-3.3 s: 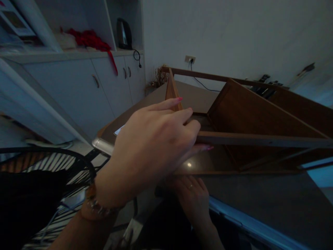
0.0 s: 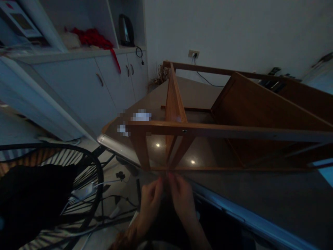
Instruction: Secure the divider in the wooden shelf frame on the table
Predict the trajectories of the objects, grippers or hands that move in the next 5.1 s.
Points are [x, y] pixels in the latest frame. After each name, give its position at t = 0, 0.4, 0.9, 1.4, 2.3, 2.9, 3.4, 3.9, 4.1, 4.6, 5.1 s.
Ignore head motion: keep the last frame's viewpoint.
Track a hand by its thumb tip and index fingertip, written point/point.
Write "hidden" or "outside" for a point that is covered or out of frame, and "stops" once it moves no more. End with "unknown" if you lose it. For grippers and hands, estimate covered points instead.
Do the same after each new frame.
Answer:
left hand: [162, 180]/[164, 194] [167, 174]/[171, 180] [171, 172]/[170, 186] [172, 172]/[169, 185] [156, 176]/[157, 187] [154, 173]/[156, 184] [166, 173]/[170, 177] [164, 173]/[168, 181] [165, 174]/[171, 181] [167, 172]/[167, 186] [167, 172]/[168, 183]
right hand: [170, 175]/[166, 183] [170, 175]/[168, 182] [173, 173]/[170, 186] [178, 182]/[177, 179] [161, 177]/[158, 182] [164, 180]/[165, 180] [168, 176]/[166, 175] [168, 174]/[168, 176] [168, 174]/[170, 179] [180, 177]/[176, 179] [172, 183]/[167, 178]

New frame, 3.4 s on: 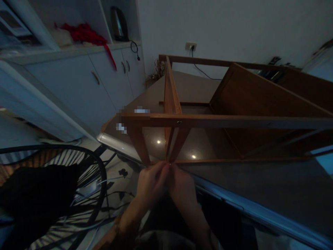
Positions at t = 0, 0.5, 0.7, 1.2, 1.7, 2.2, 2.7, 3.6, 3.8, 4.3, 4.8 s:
left hand: [167, 167]/[170, 171] [165, 168]/[169, 175] [166, 169]/[172, 175] [168, 166]/[168, 180] [167, 167]/[169, 177] [168, 167]/[167, 179] [168, 167]/[168, 179] [157, 162]/[130, 141] [159, 157]/[152, 142] [154, 158]/[153, 147] [148, 173]/[157, 175]
right hand: [169, 171]/[166, 169] [168, 169]/[169, 170] [169, 168]/[171, 173] [180, 171]/[177, 172] [173, 176]/[168, 172] [171, 177]/[166, 169] [171, 177]/[164, 170] [170, 176]/[164, 171] [171, 176]/[164, 171] [169, 178]/[162, 176] [164, 172]/[155, 176]

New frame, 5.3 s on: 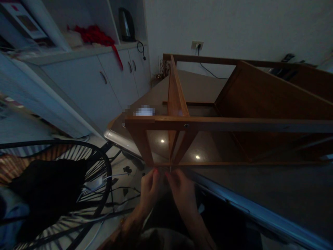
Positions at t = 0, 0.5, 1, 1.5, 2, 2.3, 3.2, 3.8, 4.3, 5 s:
left hand: [157, 171]/[160, 181] [163, 170]/[164, 178] [165, 172]/[169, 183] [167, 171]/[172, 175] [165, 172]/[171, 179] [163, 172]/[168, 176] [160, 170]/[162, 182] [168, 169]/[170, 176] [146, 179]/[128, 167] [200, 142]/[191, 105]
right hand: [167, 174]/[168, 177] [173, 174]/[171, 174] [173, 171]/[169, 177] [173, 173]/[174, 176] [174, 173]/[174, 176] [171, 173]/[171, 181] [172, 174]/[170, 177] [173, 172]/[170, 172] [172, 171]/[173, 172] [174, 171]/[175, 168]

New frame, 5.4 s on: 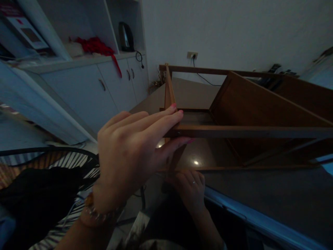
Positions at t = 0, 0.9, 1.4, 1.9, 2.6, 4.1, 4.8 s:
left hand: [185, 140]/[183, 113] [187, 138]/[186, 116] [183, 140]/[188, 111] [169, 181]/[172, 176] [168, 177]/[172, 177] [159, 176]/[162, 181] [160, 177]/[162, 179]
right hand: [171, 178]/[176, 179] [166, 175]/[160, 178] [168, 177]/[162, 179] [166, 180]/[155, 183] [165, 183]/[164, 181] [165, 178]/[168, 186] [166, 177]/[169, 185]

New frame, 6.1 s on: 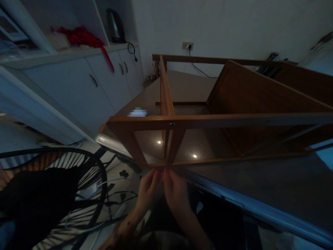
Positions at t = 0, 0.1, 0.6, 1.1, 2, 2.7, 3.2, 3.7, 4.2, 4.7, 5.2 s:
left hand: [159, 172]/[163, 177] [158, 172]/[161, 178] [153, 173]/[157, 182] [163, 171]/[164, 174] [161, 176]/[166, 184] [167, 170]/[170, 183] [167, 171]/[168, 182] [148, 178]/[157, 182] unknown
right hand: [165, 172]/[161, 181] [165, 171]/[161, 181] [166, 169]/[162, 181] [167, 177]/[164, 178] [170, 170]/[167, 181] [175, 177]/[173, 172] [170, 179]/[165, 175] [159, 174]/[156, 185] [158, 172]/[154, 181] [158, 172]/[154, 176] [159, 173]/[160, 179]

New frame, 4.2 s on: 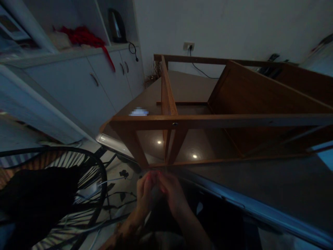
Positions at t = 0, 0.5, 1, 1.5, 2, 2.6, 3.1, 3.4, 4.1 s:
right hand: [159, 172]/[155, 181] [159, 172]/[155, 176] [160, 173]/[161, 179] [164, 177]/[160, 171] [170, 172]/[170, 168] [173, 172]/[174, 176] [175, 169]/[176, 173] [172, 172]/[177, 174] [173, 173]/[176, 173]

